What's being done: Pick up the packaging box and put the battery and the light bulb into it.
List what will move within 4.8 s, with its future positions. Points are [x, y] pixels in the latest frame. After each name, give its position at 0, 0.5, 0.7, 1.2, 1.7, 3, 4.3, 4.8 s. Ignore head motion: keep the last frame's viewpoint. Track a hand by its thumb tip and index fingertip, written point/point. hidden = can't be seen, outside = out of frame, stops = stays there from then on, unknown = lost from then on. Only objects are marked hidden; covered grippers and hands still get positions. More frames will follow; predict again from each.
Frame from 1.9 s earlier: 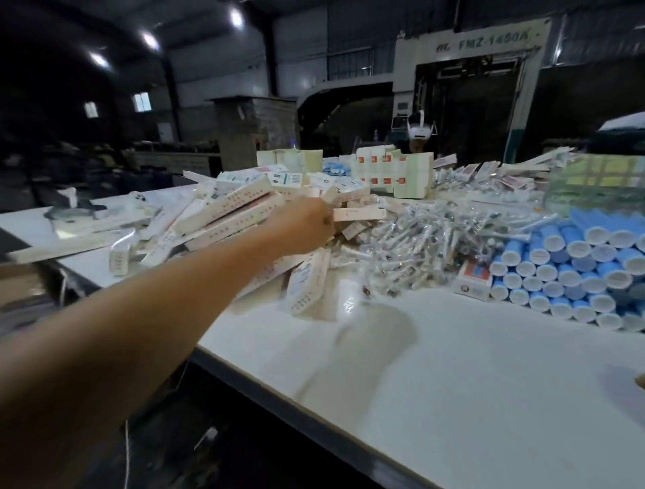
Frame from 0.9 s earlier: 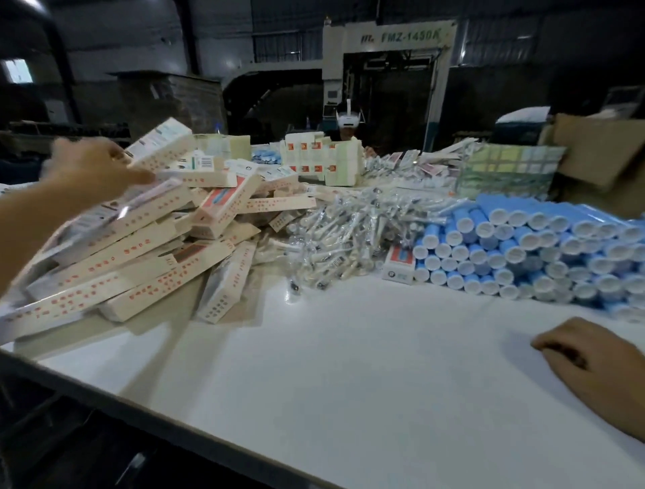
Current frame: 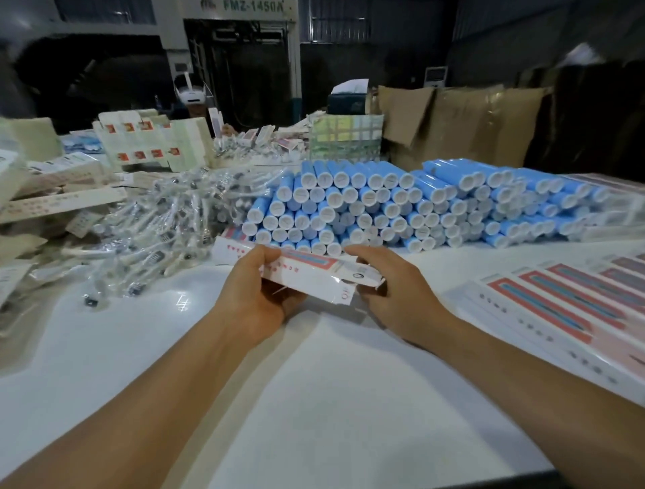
white and red packaging box: [300, 269] [320, 240] [307, 277] [302, 293] [303, 299] [298, 291] hidden hidden
blue cylindrical battery: hidden hidden hidden hidden [437, 167] [393, 256] hidden hidden
left hand: [290, 256]/[295, 257] [307, 237]/[298, 247] [358, 296]/[322, 210] [351, 299]/[331, 246] [357, 299]/[336, 256] [348, 288]/[325, 247] unknown
right hand: [360, 290]/[342, 247] [373, 260]/[360, 255] [366, 284]/[348, 285] [375, 252]/[369, 268] [435, 166]/[443, 167] [391, 247]/[417, 232] [164, 216]/[174, 233] [137, 243]/[127, 254]

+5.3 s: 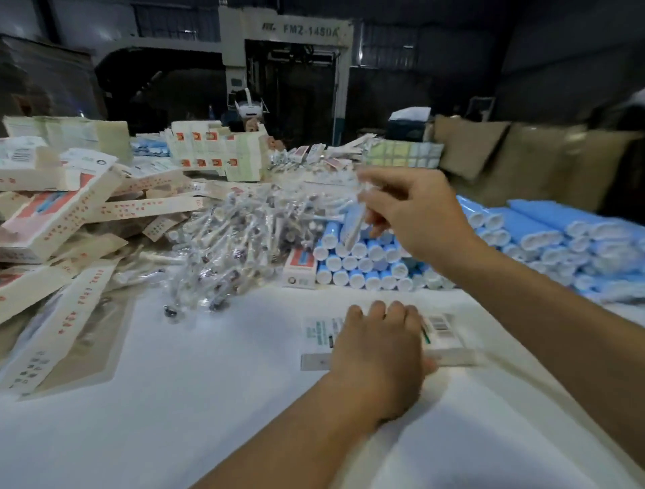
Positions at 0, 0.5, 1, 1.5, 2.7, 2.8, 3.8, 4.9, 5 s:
white and red packaging box: [383, 341] [377, 335] [379, 335] [363, 326] [375, 341] [376, 342] [381, 339] [381, 331] [380, 332]
plastic-wrapped white bulb: [357, 217] [465, 312] hidden hidden hidden hidden hidden hidden hidden
left hand: [423, 351]/[401, 307] [446, 341]/[412, 285] [439, 338]/[410, 288] [420, 320]/[392, 270] [445, 343]/[410, 289] [445, 341]/[412, 285] [445, 353]/[417, 288] [442, 335]/[413, 278] [433, 338]/[411, 282]
right hand: [368, 190]/[355, 170] [484, 295]/[497, 296] [449, 291]/[437, 320] [448, 312]/[443, 321] [439, 316]/[425, 315] [441, 315]/[429, 322] [443, 312]/[429, 310] [454, 313]/[436, 305] [452, 315]/[433, 304]

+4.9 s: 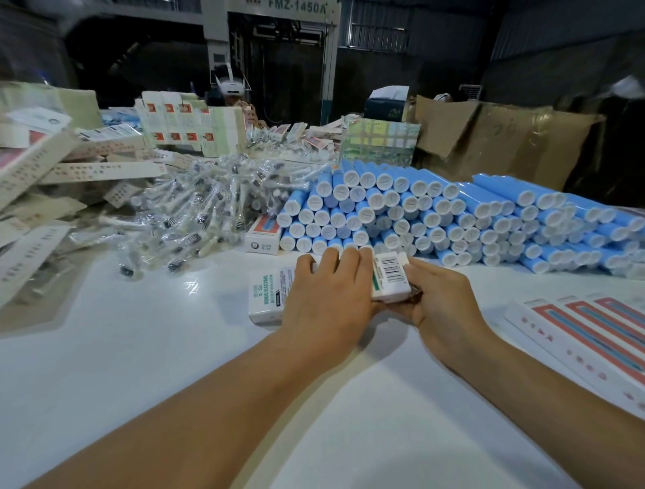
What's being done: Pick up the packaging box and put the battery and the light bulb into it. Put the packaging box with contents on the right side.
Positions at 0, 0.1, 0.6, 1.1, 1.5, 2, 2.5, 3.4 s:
white and red packaging box: [331, 287] [331, 288] [323, 286] [317, 288] [326, 295] [319, 289] [322, 281] [350, 258]
left hand: [386, 289]/[363, 237] [379, 293]/[361, 241] [379, 285]/[353, 236] [371, 293]/[346, 243] [383, 296]/[362, 249] [378, 288]/[353, 242] [385, 265]/[352, 221] [312, 222]/[339, 239]
right hand: [400, 270]/[383, 262] [398, 272]/[381, 262] [397, 270]/[396, 272] [392, 271]/[390, 279] [390, 270]/[390, 275] [391, 265]/[395, 280] [404, 243]/[397, 254] [355, 277]/[363, 232]

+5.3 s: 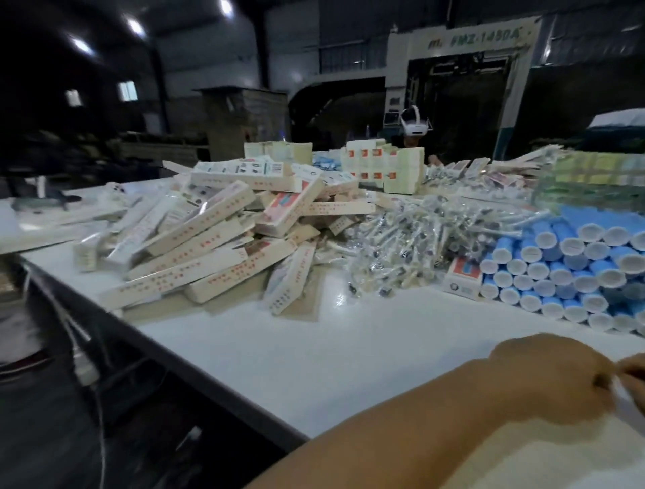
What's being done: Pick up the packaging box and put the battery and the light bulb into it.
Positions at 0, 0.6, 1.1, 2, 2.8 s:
white and red packaging box: [290, 205] hidden hidden [596, 348] [573, 374]

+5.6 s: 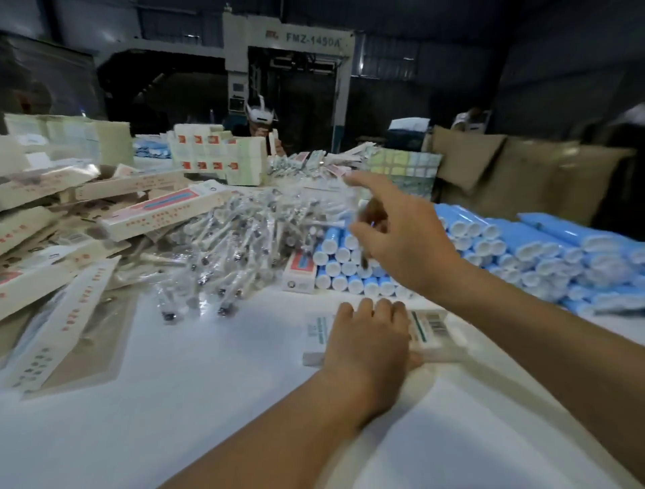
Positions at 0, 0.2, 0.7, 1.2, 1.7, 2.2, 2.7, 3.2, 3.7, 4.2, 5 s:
white and red packaging box: [383, 338] [380, 332] [396, 340] [382, 325] [380, 327] [385, 331] [387, 336] [396, 334] [391, 339] [391, 331] [382, 336]
plastic-wrapped white bulb: [357, 207] [512, 275] [468, 316] hidden hidden hidden hidden hidden hidden hidden hidden
left hand: [411, 345]/[388, 296] [430, 336]/[404, 286] [452, 347]/[420, 289] [426, 324]/[395, 275] [430, 329]/[401, 279] [437, 340]/[408, 286] [440, 338]/[409, 287] [445, 334]/[413, 285] [438, 340]/[415, 290] [442, 341]/[405, 290] [437, 337]/[402, 288]
right hand: [353, 219]/[338, 180] [512, 267]/[526, 253] [472, 299]/[474, 311] [484, 306]/[469, 321] [452, 320]/[441, 313] [450, 315]/[452, 292] [448, 315]/[444, 312] [451, 310]/[448, 305] [455, 313]/[437, 318] [464, 315]/[445, 303] [455, 312]/[464, 331]

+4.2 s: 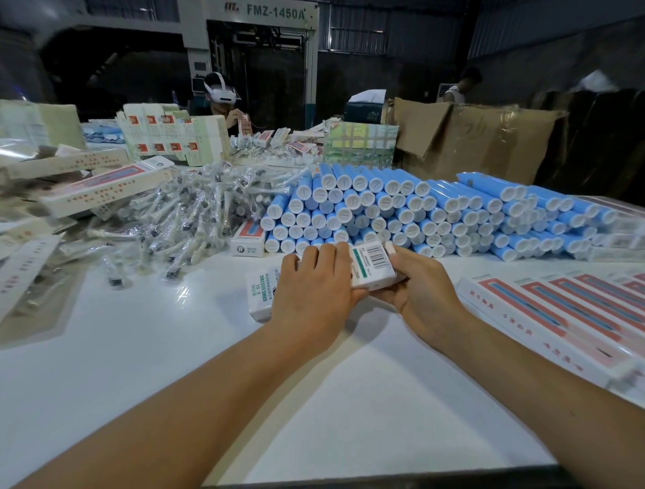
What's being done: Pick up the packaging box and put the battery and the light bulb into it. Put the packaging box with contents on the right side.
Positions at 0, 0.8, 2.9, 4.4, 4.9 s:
white and red packaging box: [322, 279] [315, 284] outside hidden hidden
left hand: [365, 283]/[336, 243] [362, 280]/[333, 240] [317, 305]/[328, 297] [156, 198]/[164, 200] [102, 202]/[101, 173]
right hand: [385, 259]/[368, 250] [378, 258]/[385, 273] outside [343, 297]/[341, 301] [348, 303]/[329, 290]

